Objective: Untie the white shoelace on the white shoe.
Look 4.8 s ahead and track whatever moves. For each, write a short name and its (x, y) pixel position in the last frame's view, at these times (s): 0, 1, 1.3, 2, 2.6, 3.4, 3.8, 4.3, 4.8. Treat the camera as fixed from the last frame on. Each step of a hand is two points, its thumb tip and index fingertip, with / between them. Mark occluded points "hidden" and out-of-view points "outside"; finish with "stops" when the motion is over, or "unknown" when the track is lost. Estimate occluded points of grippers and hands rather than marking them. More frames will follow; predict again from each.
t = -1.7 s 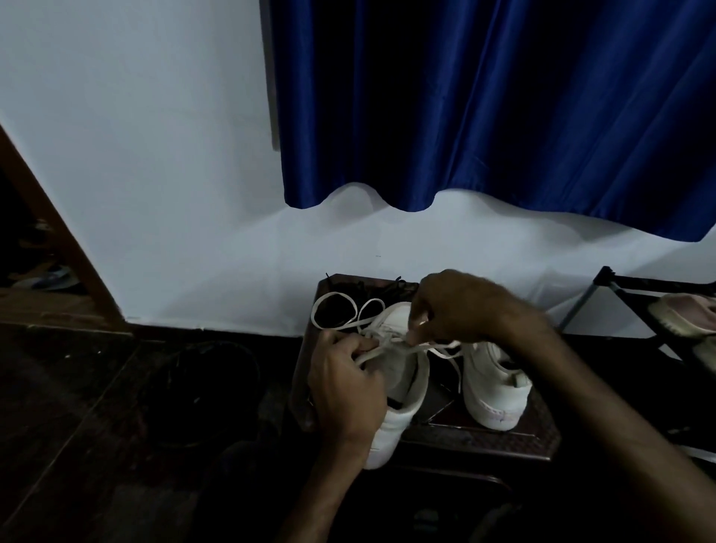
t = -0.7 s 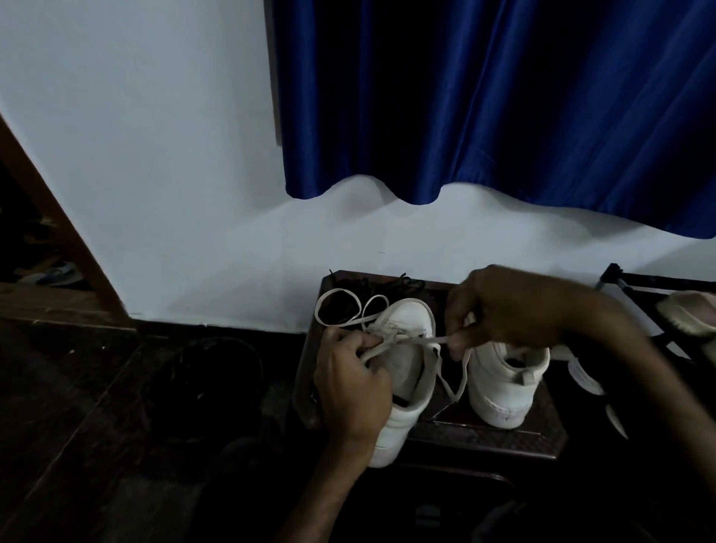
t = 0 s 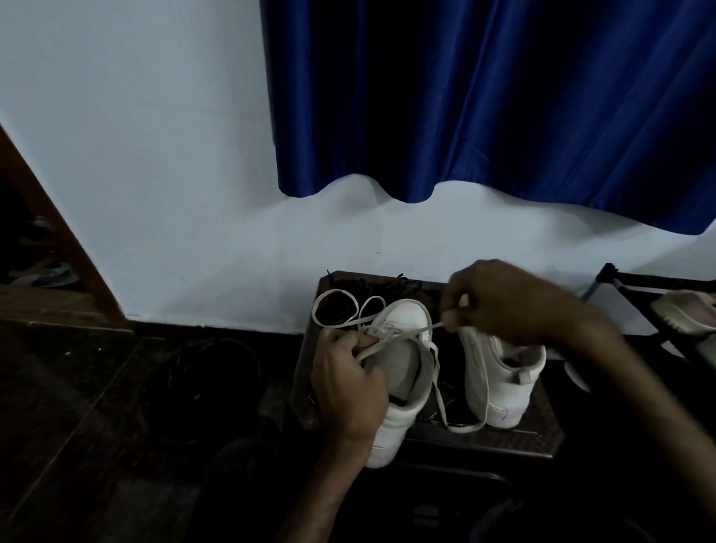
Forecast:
white sneaker: (396, 381) (403, 381) (403, 383) (388, 365) (387, 361) (385, 362) stops
white shoelace: (402, 334) (414, 340) (424, 343) (414, 342) (407, 331) (400, 320) (404, 309) (387, 315) (379, 314)
left hand: (367, 357)/(376, 342) (379, 365)/(390, 351) (379, 362)/(394, 350) (440, 385)/(415, 349) (427, 366)/(405, 362) (429, 365)/(411, 347) (425, 364)/(404, 365) (429, 366)/(414, 348) (428, 364)/(415, 341)
right hand: (443, 321)/(448, 327) (427, 338)/(429, 334) (442, 276)/(446, 277) (431, 328)/(405, 341) (400, 318)/(416, 309) (389, 336)/(427, 338) (397, 236)/(408, 259) (403, 325)/(414, 324) (400, 343)/(426, 336)

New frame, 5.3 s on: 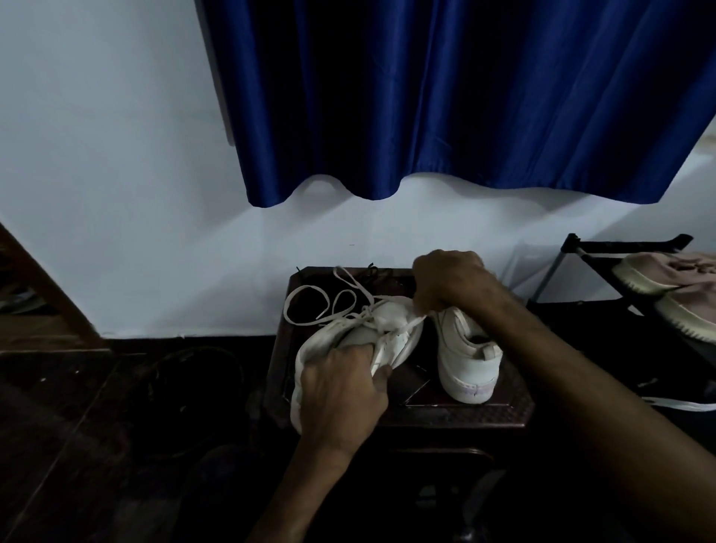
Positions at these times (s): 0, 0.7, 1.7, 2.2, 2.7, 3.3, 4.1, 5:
white sneaker: (350, 354) (350, 354) (352, 355) (354, 354) (352, 357) (360, 366) (361, 360) (358, 365)
white shoelace: (356, 308) (364, 294) (354, 304) (361, 302) (353, 306) (362, 310) (363, 316) (369, 316)
left hand: (395, 357)/(377, 354) (396, 360)/(379, 359) (393, 360)/(378, 369) (394, 376)/(377, 380) (397, 348)/(379, 350) (332, 350)/(357, 328) (329, 353)/(353, 325) (343, 349)/(354, 327)
right hand: (418, 295)/(420, 282) (359, 212)/(371, 227) (364, 274)/(376, 289) (380, 247)/(391, 265) (371, 325)/(378, 320) (385, 321)/(387, 323) (396, 321)/(402, 317) (419, 313)/(422, 306)

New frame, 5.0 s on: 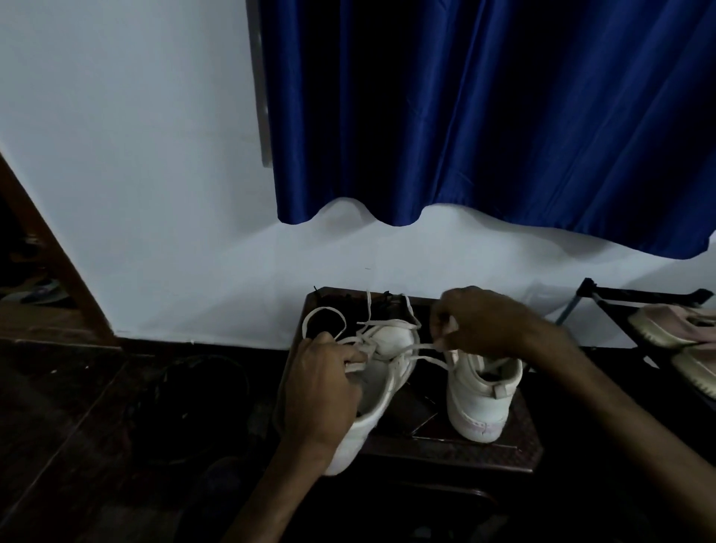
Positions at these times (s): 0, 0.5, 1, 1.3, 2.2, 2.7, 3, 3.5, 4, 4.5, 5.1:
white shoelace: (385, 343) (368, 337) (381, 352) (368, 343) (368, 342) (369, 341) (372, 341) (403, 357) (410, 353) (408, 358) (382, 343)
right hand: (434, 345)/(437, 339) (373, 355)/(381, 340) (388, 341)/(400, 336) (371, 363)/(386, 343) (378, 348)/(382, 336) (370, 363)/(387, 347) (388, 349)/(393, 341) (408, 337)/(408, 322) (413, 320)/(421, 306) (364, 340)/(370, 334) (384, 352)/(394, 346)

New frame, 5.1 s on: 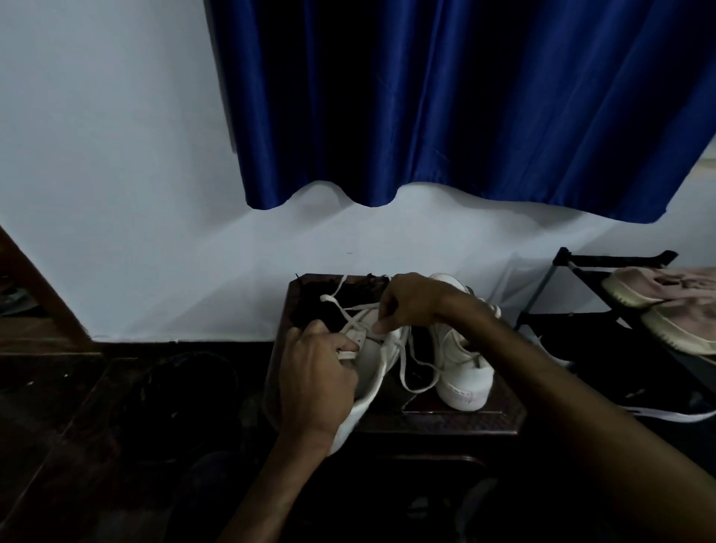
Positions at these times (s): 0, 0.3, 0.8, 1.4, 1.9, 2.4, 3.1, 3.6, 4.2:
white shoelace: (369, 325) (363, 325) (367, 323) (366, 319) (368, 323) (359, 319) (364, 315) (370, 305) (368, 313)
right hand: (372, 333)/(382, 327) (364, 323)/(367, 305) (376, 336)/(384, 313) (379, 338)/(395, 326) (378, 346)/(396, 336) (368, 326)/(386, 325) (372, 339)/(390, 337) (406, 299)/(418, 286) (393, 318)/(405, 308)

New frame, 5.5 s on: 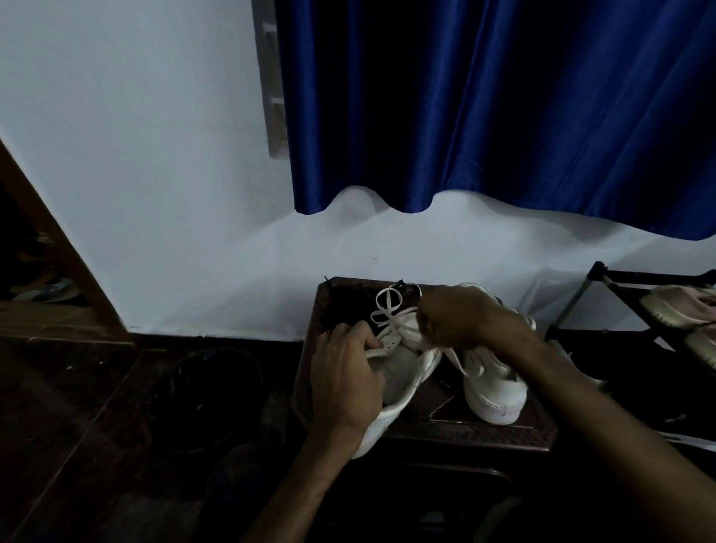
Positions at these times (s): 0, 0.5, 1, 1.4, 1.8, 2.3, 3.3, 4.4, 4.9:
white shoelace: (399, 319) (391, 319) (423, 339) (425, 352) (426, 347) (427, 347) (435, 370) (390, 219) (350, 274)
left hand: (382, 362)/(375, 353) (370, 368)/(376, 355) (392, 356)/(378, 350) (384, 363)/(377, 353) (392, 359)/(379, 351) (401, 353)/(377, 349) (374, 360)/(382, 348) (379, 177)/(394, 201) (326, 205)/(330, 226)
right hand: (421, 343)/(426, 336) (396, 354)/(409, 340) (435, 335)/(440, 332) (413, 350)/(417, 341) (403, 342)/(415, 335) (467, 340)/(462, 337) (415, 317)/(413, 316) (421, 212)/(431, 217) (374, 260)/(356, 261)

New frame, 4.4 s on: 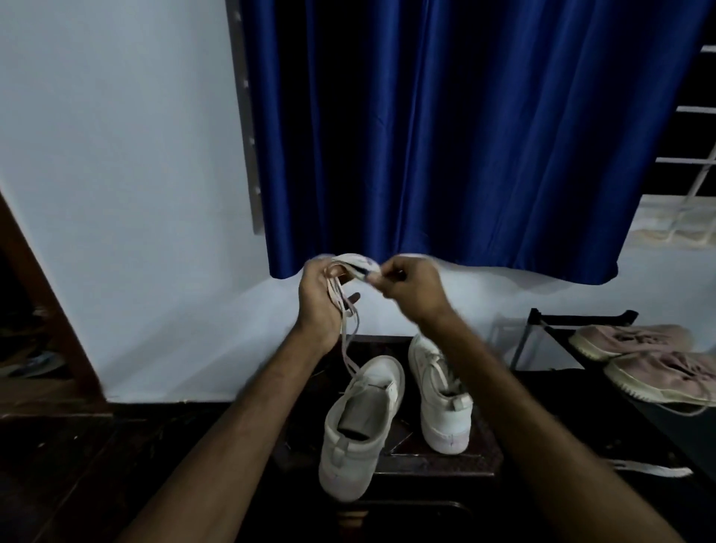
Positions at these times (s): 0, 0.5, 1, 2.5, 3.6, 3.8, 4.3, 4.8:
white sneaker: (362, 423) (362, 423) (362, 423) (355, 428) (356, 406) stops
white shoelace: (345, 284) (316, 329) (322, 305) hidden (309, 404) stops
white sneaker: (441, 392) (441, 392) (441, 392) (441, 392) (441, 399) (448, 425) (447, 421) (455, 423)
white shoelace: (437, 365) (437, 365) (437, 365) (437, 365) (437, 365) (437, 365) (438, 351) (453, 378)
left hand: (333, 255)/(343, 272) (295, 276)/(297, 292) (309, 287)/(332, 283) (329, 378)/(333, 366) (454, 408)/(447, 395) (444, 430)/(436, 420) (427, 282)/(437, 311) (453, 350)/(463, 350)
right hand: (365, 278)/(373, 282) (332, 316)/(319, 318) (319, 303)/(313, 292) (366, 378)/(363, 358) (491, 369)/(478, 371) (474, 385)/(462, 382) (475, 397)/(462, 392) (481, 372)/(473, 369)

